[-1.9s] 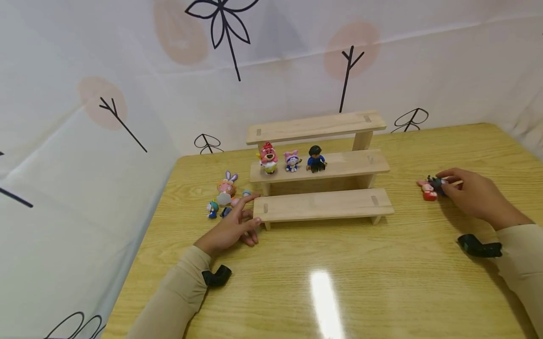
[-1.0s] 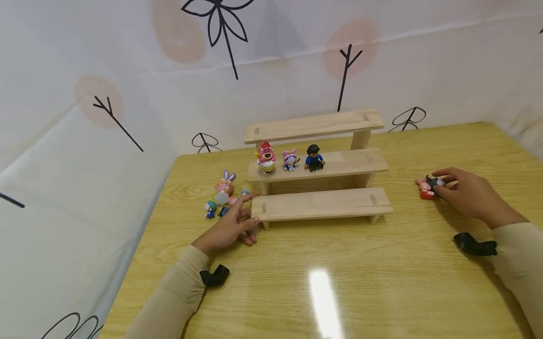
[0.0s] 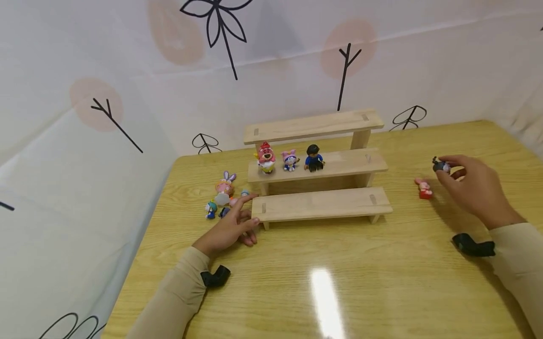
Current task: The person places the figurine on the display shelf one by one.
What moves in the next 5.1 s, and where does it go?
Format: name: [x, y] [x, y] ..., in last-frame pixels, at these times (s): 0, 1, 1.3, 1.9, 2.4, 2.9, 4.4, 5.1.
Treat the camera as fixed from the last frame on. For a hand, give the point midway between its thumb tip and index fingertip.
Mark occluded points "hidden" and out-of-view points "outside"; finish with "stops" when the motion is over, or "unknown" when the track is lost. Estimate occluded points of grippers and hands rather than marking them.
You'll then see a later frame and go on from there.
dark gray hooded cat figurine: [441, 167] [402, 149] [381, 148] [347, 151] [338, 154] stops
right hand: [448, 166] [409, 151] [388, 148] [352, 152] [344, 155] [343, 155] [435, 175] [430, 182]

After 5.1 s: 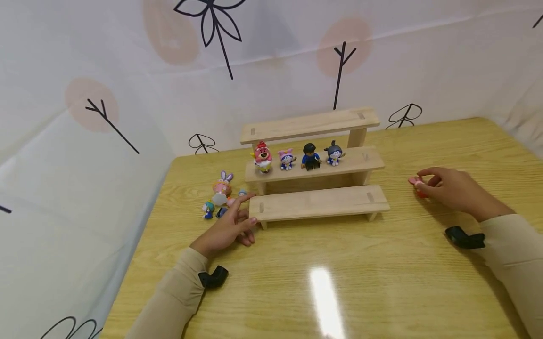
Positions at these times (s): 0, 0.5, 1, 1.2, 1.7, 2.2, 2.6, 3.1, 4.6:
pink Piglet figurine: [418, 186] [414, 186] [410, 188] [408, 189] [409, 175] [410, 164] [398, 165] [376, 156] [361, 150]
right hand: [426, 179] [420, 183] [415, 189] [414, 189] [415, 176] [418, 165] [405, 164] [383, 155] [373, 146]

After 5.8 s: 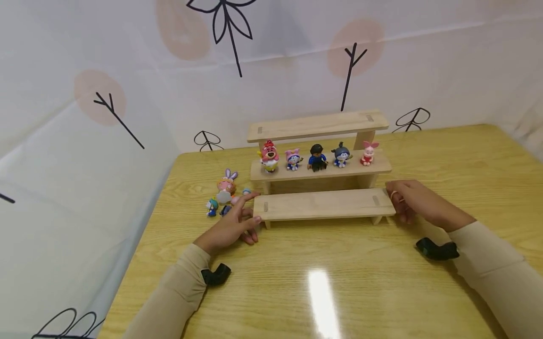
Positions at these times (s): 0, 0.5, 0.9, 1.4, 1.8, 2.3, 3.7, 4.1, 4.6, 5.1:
purple rabbit figurine: [227, 187] [227, 187] [227, 187] [232, 183] [230, 185] [229, 184] [222, 152] [218, 150] [232, 160] [256, 177]
left hand: [267, 205] [268, 204] [255, 183] [238, 174] [238, 179] [237, 182] [225, 153] [220, 149] [239, 159] [264, 178]
right hand: [396, 193] [389, 203] stops

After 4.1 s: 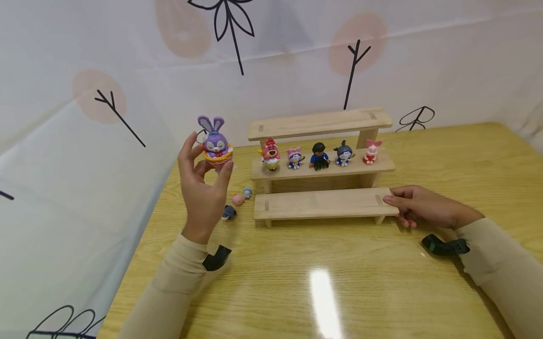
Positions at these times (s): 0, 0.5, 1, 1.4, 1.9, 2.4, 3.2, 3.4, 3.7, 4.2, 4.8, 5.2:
purple rabbit figurine: [216, 147] [229, 156] [253, 174] [264, 178] [267, 184] [272, 190] [313, 189] [336, 187] [362, 191] [380, 199] stops
left hand: [220, 148] [239, 158] [265, 177] [276, 182] [281, 185] [286, 192] [328, 190] [351, 187] [378, 191] [395, 197] [397, 200] [397, 201]

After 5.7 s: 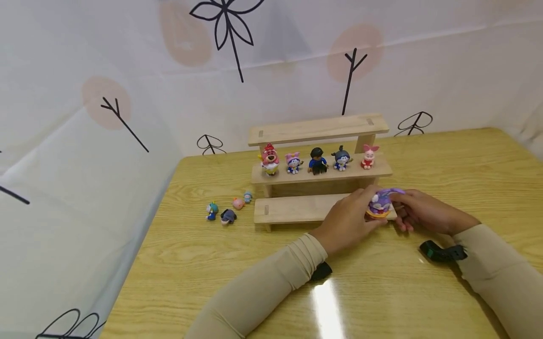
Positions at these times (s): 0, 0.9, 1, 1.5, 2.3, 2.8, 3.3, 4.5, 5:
left hand: [395, 205] [369, 204] [361, 204] [305, 185] [251, 174] [251, 182] [256, 190] [258, 198] [258, 203]

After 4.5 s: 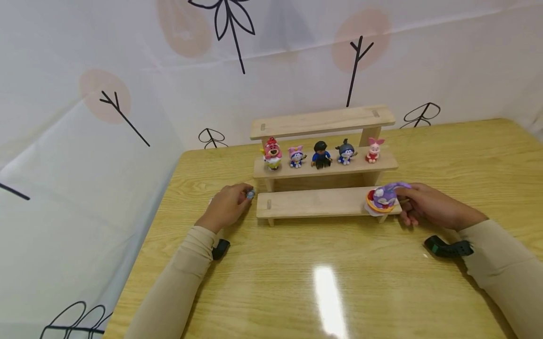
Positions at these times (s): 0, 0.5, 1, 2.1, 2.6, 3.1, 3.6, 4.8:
small light blue figurine: [250, 195] [249, 198] [248, 198] [243, 175] [244, 168] [286, 176] [317, 178] [348, 201]
left hand: [260, 193] [260, 198] [260, 194] [254, 175] [254, 168] [298, 175] [328, 179] [361, 204]

